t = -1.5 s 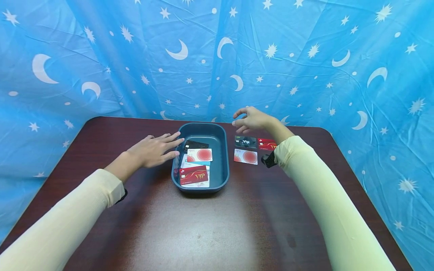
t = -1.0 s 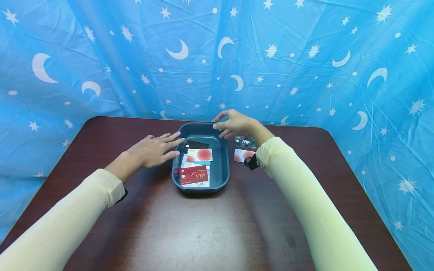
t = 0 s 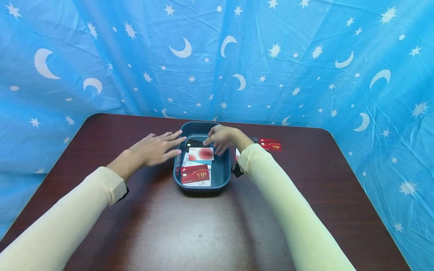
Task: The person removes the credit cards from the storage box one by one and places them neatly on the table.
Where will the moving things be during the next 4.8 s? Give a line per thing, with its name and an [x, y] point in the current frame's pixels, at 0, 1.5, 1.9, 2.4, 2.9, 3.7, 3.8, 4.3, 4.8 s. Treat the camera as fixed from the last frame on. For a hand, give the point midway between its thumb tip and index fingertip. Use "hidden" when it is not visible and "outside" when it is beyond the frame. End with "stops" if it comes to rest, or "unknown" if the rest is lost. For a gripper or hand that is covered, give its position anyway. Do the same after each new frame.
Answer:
white card with red circle pattern: [201, 154] [195, 151] [195, 150] [194, 149] [195, 148] [219, 134] [223, 132] [250, 133] [263, 142]
right hand: [200, 140] [195, 140] [196, 140] [198, 142] [198, 139] [223, 126] [229, 125] [255, 127] [267, 137]

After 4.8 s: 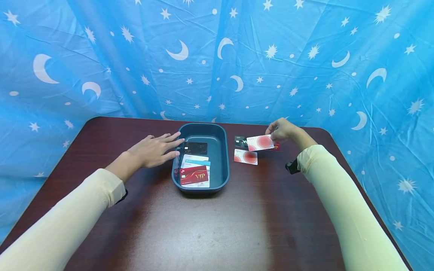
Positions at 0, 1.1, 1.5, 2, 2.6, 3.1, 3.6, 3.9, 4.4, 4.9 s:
white card with red circle pattern: [260, 142] [274, 156] [274, 158] [274, 158] [273, 159] [272, 159] [273, 159] [273, 159] [269, 159] [269, 159]
right hand: [265, 137] [277, 151] [278, 153] [277, 154] [276, 155] [276, 156] [276, 156] [276, 156] [275, 150] [254, 129]

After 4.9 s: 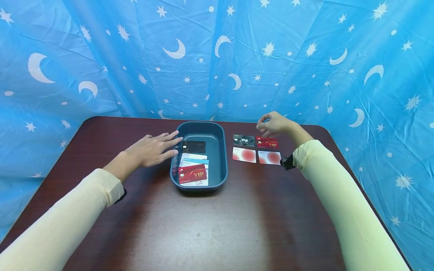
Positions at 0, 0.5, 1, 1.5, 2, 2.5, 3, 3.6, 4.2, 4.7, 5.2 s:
black VIP card: [194, 147] [194, 147] [194, 147] [194, 147] [194, 147] [193, 147] [193, 147] [192, 145] [192, 144] [196, 142] [211, 138]
right hand: [252, 127] [224, 121] [205, 126] [196, 133] [194, 137] [192, 137] [191, 135] [193, 137] [193, 136] [196, 134] [212, 129]

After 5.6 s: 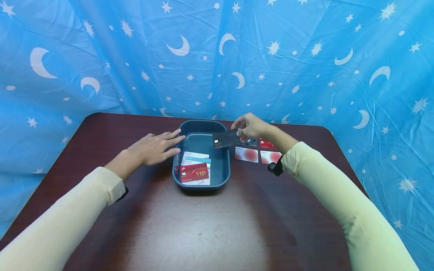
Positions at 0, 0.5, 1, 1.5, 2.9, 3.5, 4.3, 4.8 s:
black VIP card: [227, 139] [238, 143] [245, 150] [246, 162] [251, 170] [250, 170] [245, 170] [245, 170]
right hand: [230, 132] [241, 137] [249, 146] [250, 156] [253, 166] [254, 166] [237, 135] [215, 141]

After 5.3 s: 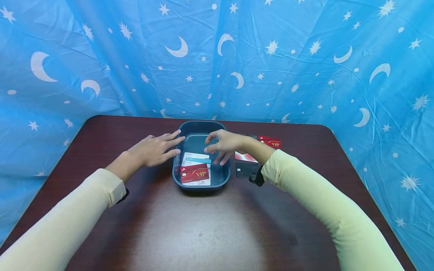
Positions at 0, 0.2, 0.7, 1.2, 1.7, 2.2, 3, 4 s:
red VIP card: [195, 173] [195, 173] [195, 173] [193, 174] [193, 173] [193, 173] [197, 163] [238, 148]
right hand: [200, 148] [197, 150] [194, 157] [190, 158] [190, 155] [192, 157] [198, 153] [241, 138]

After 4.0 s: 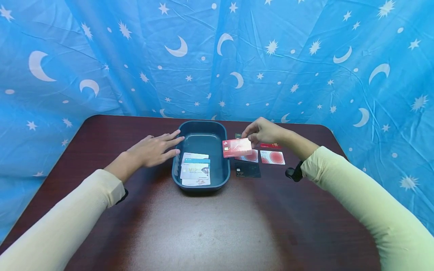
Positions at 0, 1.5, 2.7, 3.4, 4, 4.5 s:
red VIP card: [237, 148] [272, 168] [276, 171] stops
right hand: [241, 138] [275, 160] [278, 166] [278, 166] [273, 157] [252, 141]

